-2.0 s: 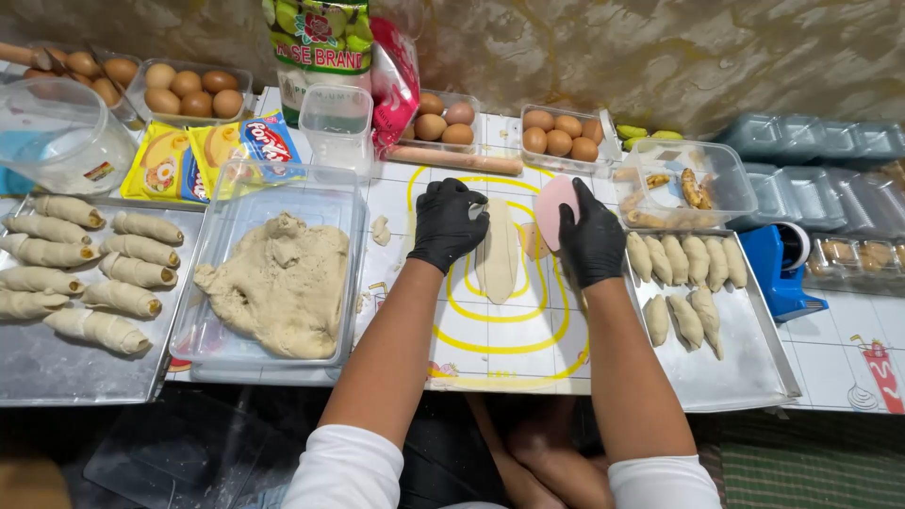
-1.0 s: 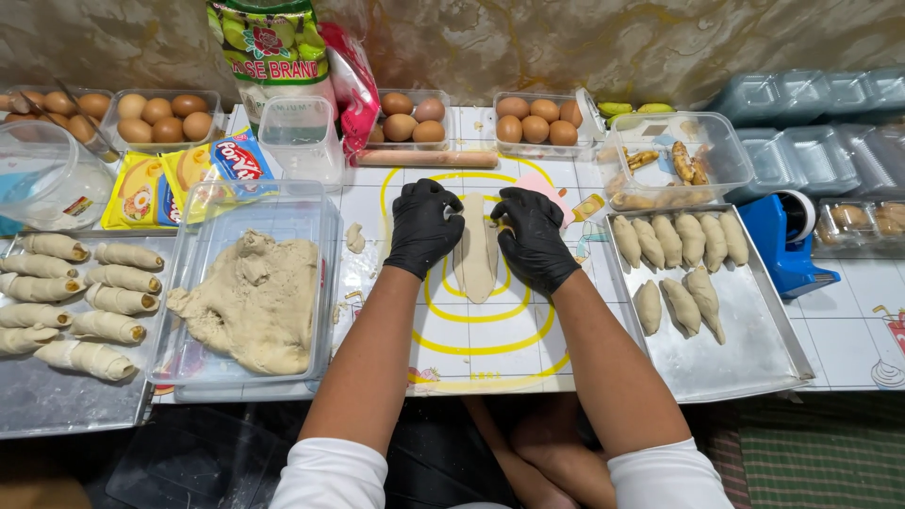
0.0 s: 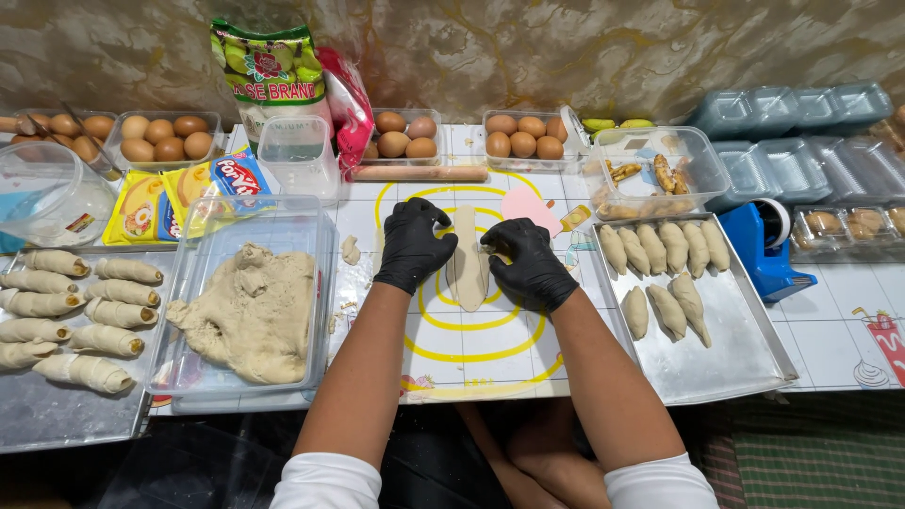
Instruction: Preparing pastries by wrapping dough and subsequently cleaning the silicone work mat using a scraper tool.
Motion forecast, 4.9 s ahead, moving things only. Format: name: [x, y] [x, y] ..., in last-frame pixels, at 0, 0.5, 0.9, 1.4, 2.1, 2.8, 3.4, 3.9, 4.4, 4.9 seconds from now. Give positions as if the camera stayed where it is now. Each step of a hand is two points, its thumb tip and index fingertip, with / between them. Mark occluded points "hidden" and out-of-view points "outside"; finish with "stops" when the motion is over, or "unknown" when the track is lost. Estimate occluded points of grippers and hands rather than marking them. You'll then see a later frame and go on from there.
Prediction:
bunch of dough trimmings: [443, 232] [442, 251] [437, 252] hidden hidden [484, 245] [452, 241] [422, 227] [411, 226] [399, 224]
left hand: [449, 236]/[445, 227] [446, 260]/[448, 248] [444, 263]/[446, 259] [446, 267]/[441, 266] [444, 293]/[442, 289] [471, 229]/[465, 222] [433, 226]/[428, 205] [410, 213]/[405, 197] [404, 195]/[403, 207] [364, 197]/[387, 232]
right hand: [492, 264]/[488, 250] [493, 265]/[482, 243] [486, 273]/[481, 253] [497, 271]/[491, 274] [497, 310]/[492, 301] [472, 252]/[481, 207] [477, 240]/[484, 214] stops

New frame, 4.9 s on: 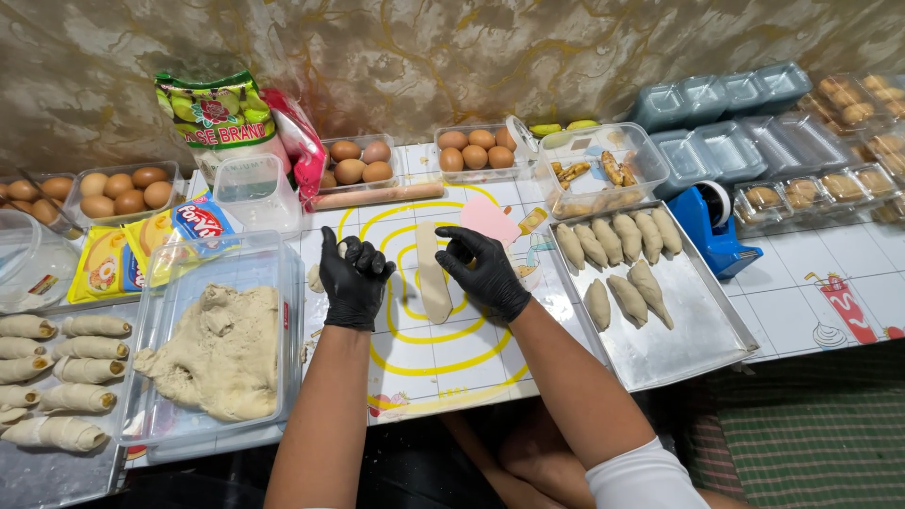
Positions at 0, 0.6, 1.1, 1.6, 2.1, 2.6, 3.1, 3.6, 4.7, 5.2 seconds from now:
banana slice: [611, 167] [611, 167] [611, 167] [611, 167] [583, 162] [545, 156] [395, 225] [385, 217] stops
bunch of dough trimmings: [345, 250] hidden hidden [326, 269] stops
left hand: [323, 227]/[349, 257] [313, 225]/[339, 263] [377, 260]/[378, 248] [387, 249]/[379, 238] [390, 248]/[382, 237] [401, 242]/[394, 230] [392, 223]/[395, 221] [396, 215]/[384, 209] stops
right hand: [438, 255]/[438, 233] [439, 256]/[438, 234] [625, 113]/[623, 103] [607, 161]/[614, 157] [603, 175]/[613, 168] [552, 154]/[538, 129] [411, 235]/[401, 201] [433, 231]/[427, 224] [435, 329]/[427, 305] [433, 329]/[428, 317]

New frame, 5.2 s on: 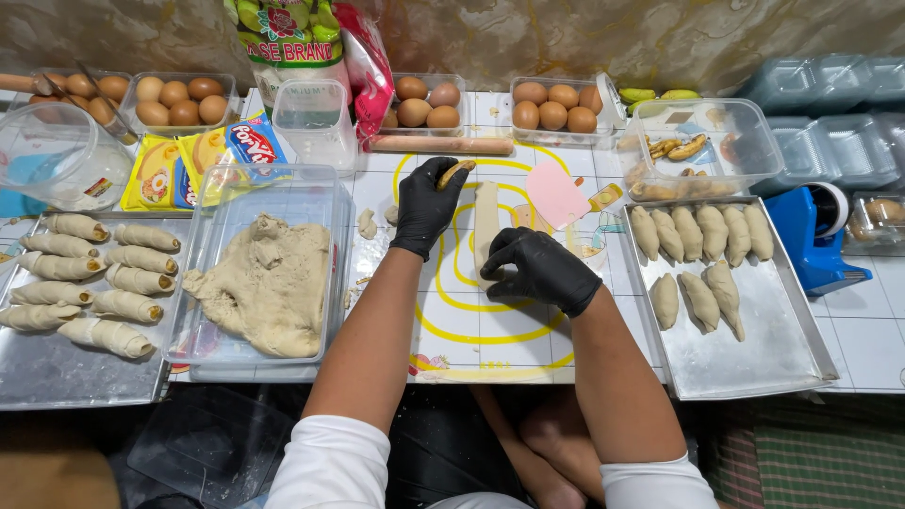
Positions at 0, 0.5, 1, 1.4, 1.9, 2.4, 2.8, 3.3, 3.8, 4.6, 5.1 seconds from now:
flat dough strip: [486, 235] [487, 234] [487, 231] [486, 231] [486, 227] [489, 216] [503, 186] [516, 139] [532, 235] [488, 236] [481, 234]
banana slice: [454, 174] [453, 174] [454, 173] [452, 172] [453, 173] [452, 173] [446, 170] [443, 158] [477, 172] [476, 188] [464, 182]
left hand: [468, 168]/[457, 162] [468, 167]/[456, 162] [468, 168]/[457, 162] [467, 166]/[456, 162] [468, 166]/[457, 161] [467, 166]/[456, 161] [462, 163]/[453, 159] [438, 150]/[441, 157] [474, 167]/[481, 173] [496, 179]/[496, 179] [481, 173]/[480, 174]
right hand: [489, 296]/[485, 283] [494, 292]/[490, 285] [491, 298]/[484, 276] [489, 281]/[487, 272] [487, 261]/[483, 257] [501, 211]/[494, 204] [519, 150]/[513, 142] [543, 78]/[537, 68] [518, 165]/[511, 152] [492, 170]/[496, 159] [485, 184]/[496, 154]

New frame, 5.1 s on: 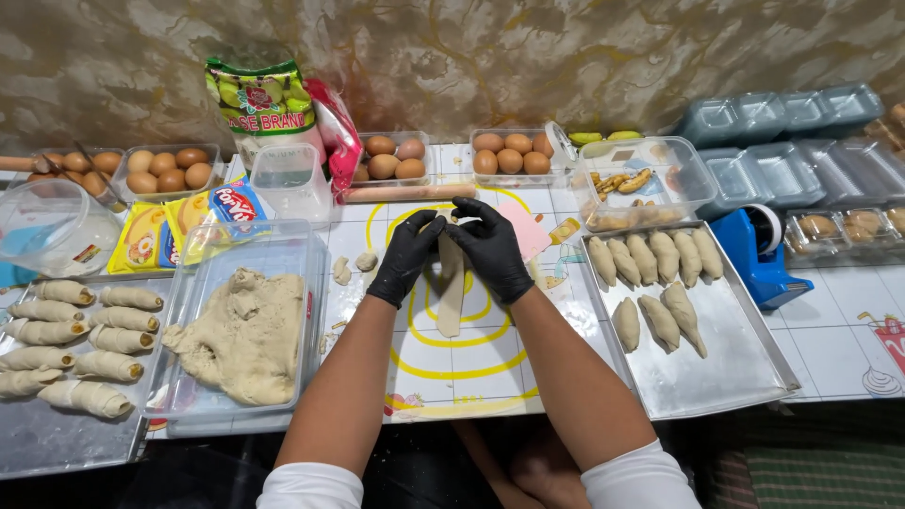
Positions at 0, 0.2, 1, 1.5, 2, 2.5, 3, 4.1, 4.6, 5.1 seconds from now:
flat dough strip: [451, 274] [451, 274] [452, 274] [454, 277] [455, 274] [460, 257] [459, 244] [462, 247] [454, 235] [454, 231]
banana slice: [428, 228] [428, 226] hidden hidden hidden [443, 253] [448, 253] stops
left hand: [443, 218]/[444, 219] [442, 220]/[437, 215] [438, 221]/[443, 226] [453, 231]/[448, 214] [449, 227]/[451, 224] [452, 229]/[454, 232] [461, 227]/[454, 213] [451, 223]/[459, 223] [460, 234]/[461, 226] [456, 230]/[459, 221]
right hand: [445, 228]/[454, 200] [446, 231]/[456, 206] [445, 240]/[445, 205] [445, 242]/[445, 220] [454, 238]/[462, 207] [451, 231]/[451, 214] [452, 227]/[455, 216] [461, 221]/[460, 216] [456, 219]/[456, 209] [456, 223]/[462, 226]

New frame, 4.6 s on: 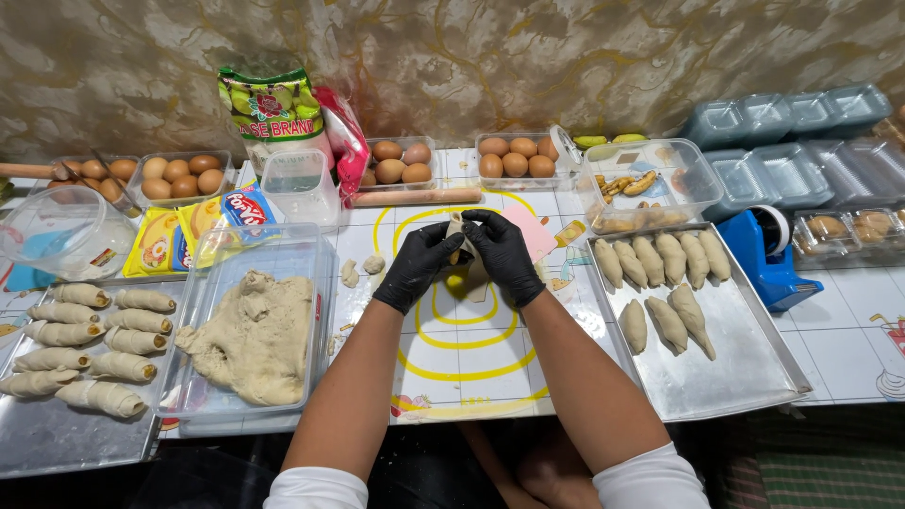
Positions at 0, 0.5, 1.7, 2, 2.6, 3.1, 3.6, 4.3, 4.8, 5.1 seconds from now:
right hand: [461, 222]/[462, 212] [461, 226]/[467, 229] [459, 230]/[462, 233] [454, 236]/[460, 237] [459, 236]/[462, 235] [454, 235]/[463, 235] [460, 236]/[462, 233] [463, 231]/[467, 229] stops

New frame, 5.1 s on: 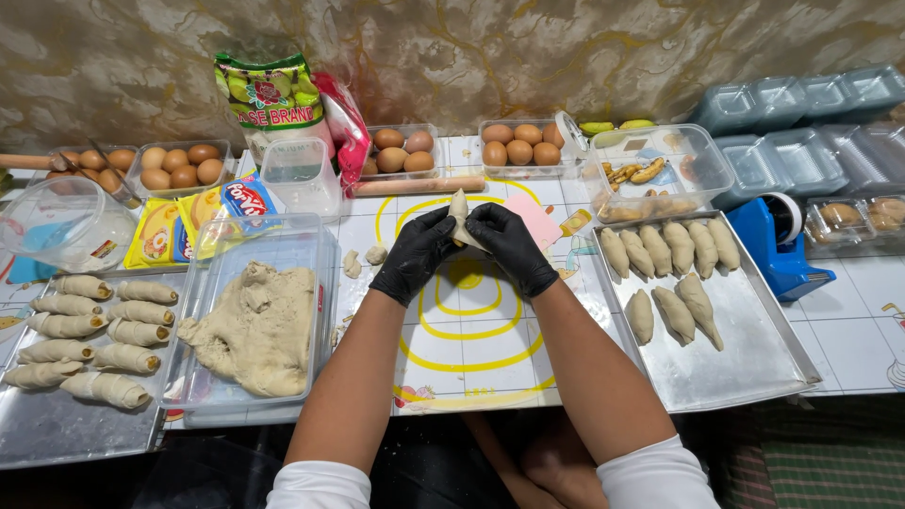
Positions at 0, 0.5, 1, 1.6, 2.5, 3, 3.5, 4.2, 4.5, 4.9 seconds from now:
flat dough strip: [460, 218] [458, 218] [457, 217] [452, 219] [456, 217] [455, 215] [452, 213] [453, 213] [452, 214] [434, 220]

